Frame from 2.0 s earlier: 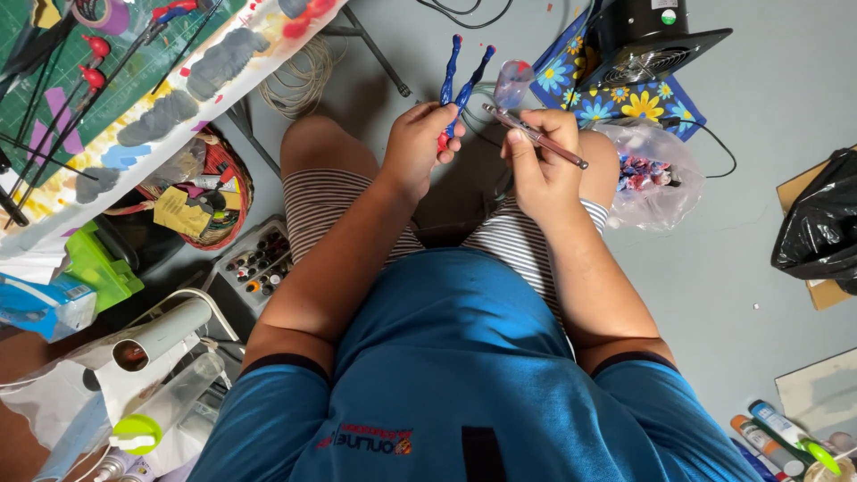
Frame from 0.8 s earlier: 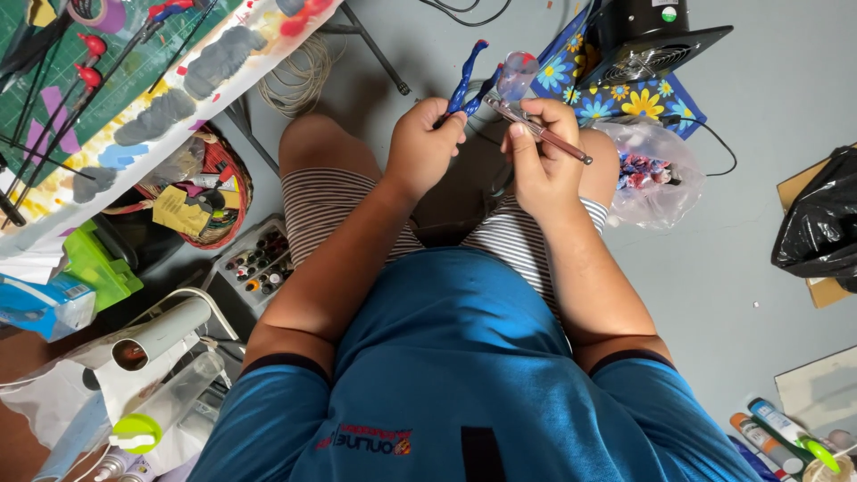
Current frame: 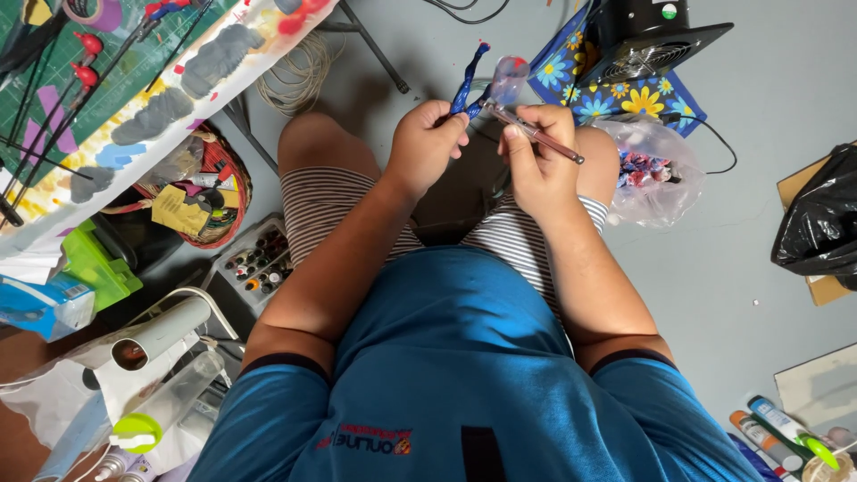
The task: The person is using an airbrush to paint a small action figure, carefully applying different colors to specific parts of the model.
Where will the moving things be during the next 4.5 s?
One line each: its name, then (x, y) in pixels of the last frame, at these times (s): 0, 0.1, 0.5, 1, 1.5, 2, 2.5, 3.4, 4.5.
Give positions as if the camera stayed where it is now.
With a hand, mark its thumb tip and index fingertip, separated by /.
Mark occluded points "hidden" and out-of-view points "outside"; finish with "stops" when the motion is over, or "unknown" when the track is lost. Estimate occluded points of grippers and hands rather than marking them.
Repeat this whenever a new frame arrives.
left hand: (461, 117)/(466, 118) (462, 116)/(466, 119) (461, 117)/(465, 120) (461, 119)/(467, 121) (460, 118)/(460, 117) (457, 113)/(449, 106) (456, 111)/(450, 103) (456, 113)/(450, 105) (454, 114)/(454, 111)

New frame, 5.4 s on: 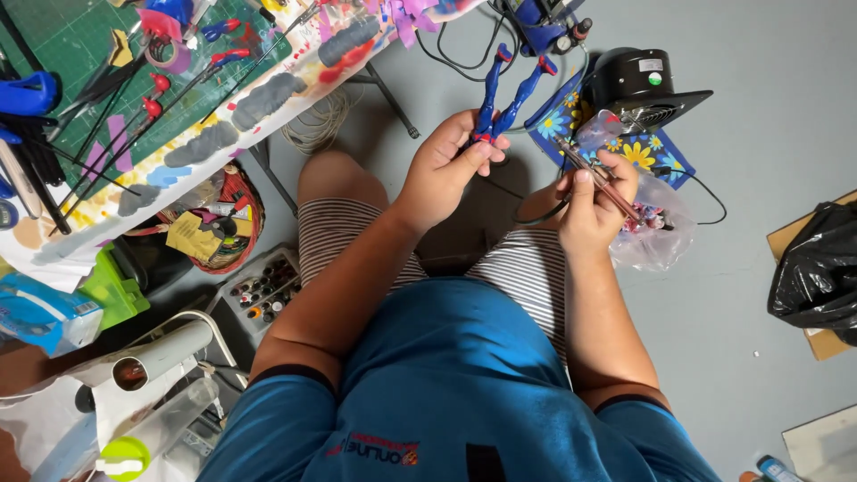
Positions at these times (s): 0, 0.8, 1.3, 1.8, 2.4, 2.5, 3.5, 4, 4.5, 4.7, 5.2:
blue and red action figure: (493, 118) (488, 117) (490, 120) (487, 119) (499, 122) (499, 122) (471, 113) (459, 120) (468, 130) stops
airbrush with clear paint cup: (595, 177) (597, 181) (599, 181) (598, 179) (598, 178) (598, 179) (586, 183) (549, 177) (541, 174) (536, 171) (531, 173)
left hand: (486, 145)/(494, 115) (487, 150)/(498, 122) (494, 165)/(498, 120) (489, 172)/(499, 121) (500, 175)/(501, 117) (499, 174)/(500, 117) (472, 144)/(466, 110) (464, 143)/(463, 132) (471, 144)/(476, 139) (472, 147)/(475, 144) (469, 153)/(472, 149)
right hand: (586, 170)/(604, 154) (588, 174)/(604, 159) (588, 172)/(604, 157) (588, 171)/(604, 156) (586, 171)/(602, 156) (587, 172)/(602, 157) (573, 176)/(588, 161) (535, 171)/(545, 155) (526, 167)/(534, 151) (523, 164)/(530, 150) (516, 165)/(521, 152)

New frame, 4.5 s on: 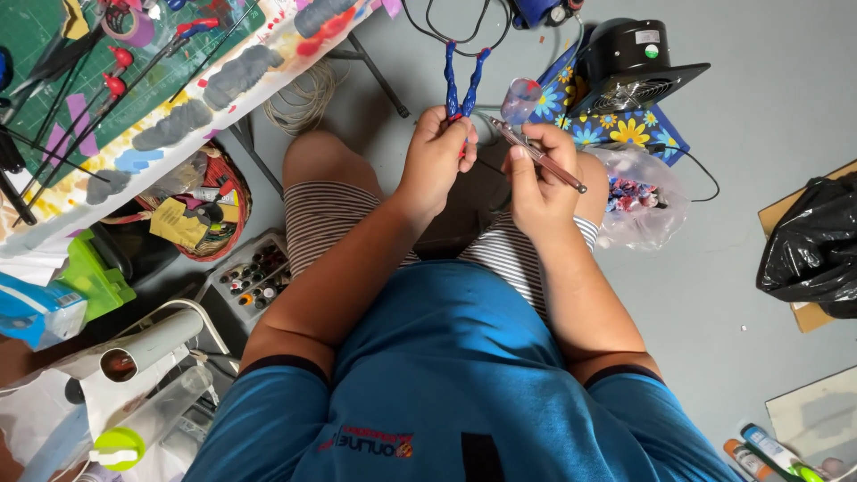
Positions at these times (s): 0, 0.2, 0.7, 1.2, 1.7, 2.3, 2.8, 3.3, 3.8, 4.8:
right hand: (520, 145)/(529, 128) (517, 143)/(525, 128) (510, 144)/(516, 129) (510, 143)/(516, 128) (507, 145)/(514, 135) (505, 147)/(514, 137) (508, 145)/(516, 135) (507, 149)/(515, 139) (508, 148)/(518, 138) (518, 146)/(526, 133)

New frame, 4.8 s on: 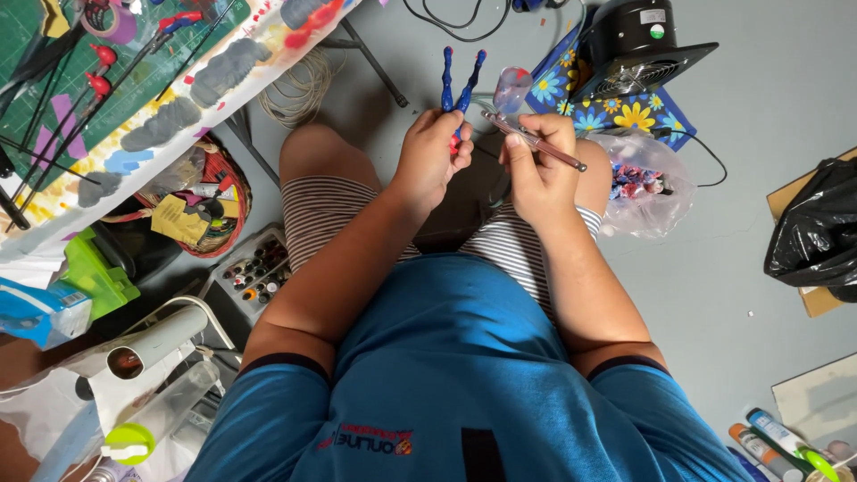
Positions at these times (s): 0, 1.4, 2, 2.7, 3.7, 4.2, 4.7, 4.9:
left hand: (460, 114)/(463, 114) (461, 116)/(463, 117) (459, 114)/(459, 122) (460, 115)/(458, 123) (458, 113)/(458, 122) (456, 123)/(445, 108) stops

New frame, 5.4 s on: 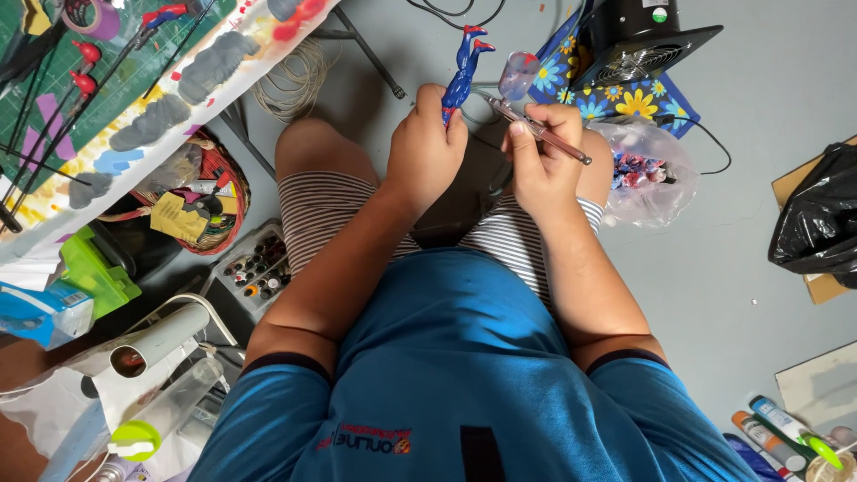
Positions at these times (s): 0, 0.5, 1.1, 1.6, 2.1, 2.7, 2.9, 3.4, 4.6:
blue and red action figure: (457, 90) (449, 92) (452, 96) (452, 95) (457, 103) (478, 108) (470, 97) (454, 90) (458, 68)
airbrush with clear paint cup: (537, 130) (542, 133) (536, 132) (534, 134) (536, 130) (613, 139) (645, 143) (641, 155) (556, 144)
left hand: (455, 117)/(445, 100) (452, 107)/(448, 106) (456, 110)/(455, 119) (454, 108)/(453, 116) (457, 118)/(461, 121) (472, 126)/(481, 114) (458, 119)/(467, 100) (442, 97)/(447, 84) (450, 78)/(437, 75)
right hand: (519, 126)/(532, 119) (524, 126)/(533, 109) (520, 130)/(531, 123) (516, 131)/(526, 119) (519, 123)/(525, 106) (600, 130)/(621, 114) (641, 138)/(663, 121) (631, 151)/(652, 138) (536, 136)/(550, 119)

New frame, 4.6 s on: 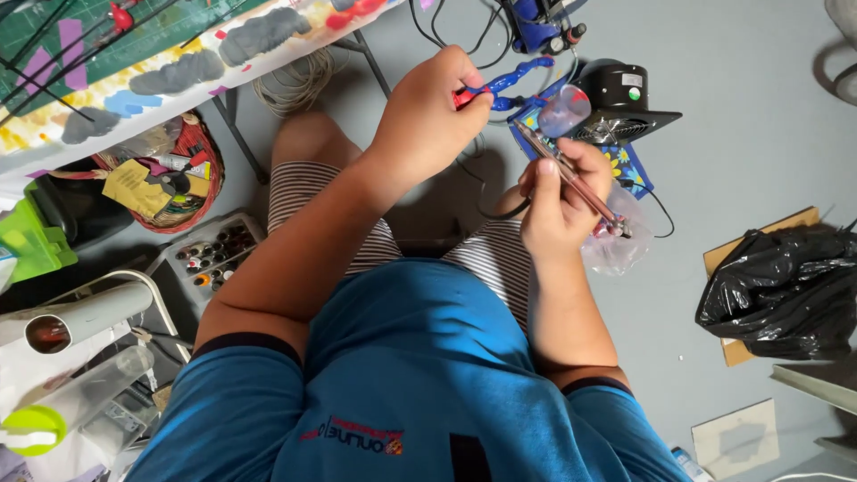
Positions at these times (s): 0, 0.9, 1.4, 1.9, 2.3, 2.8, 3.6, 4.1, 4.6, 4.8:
airbrush with clear paint cup: (566, 173) (555, 163) (558, 161) (554, 161) (555, 160) (554, 160) (547, 162) (555, 160) stops

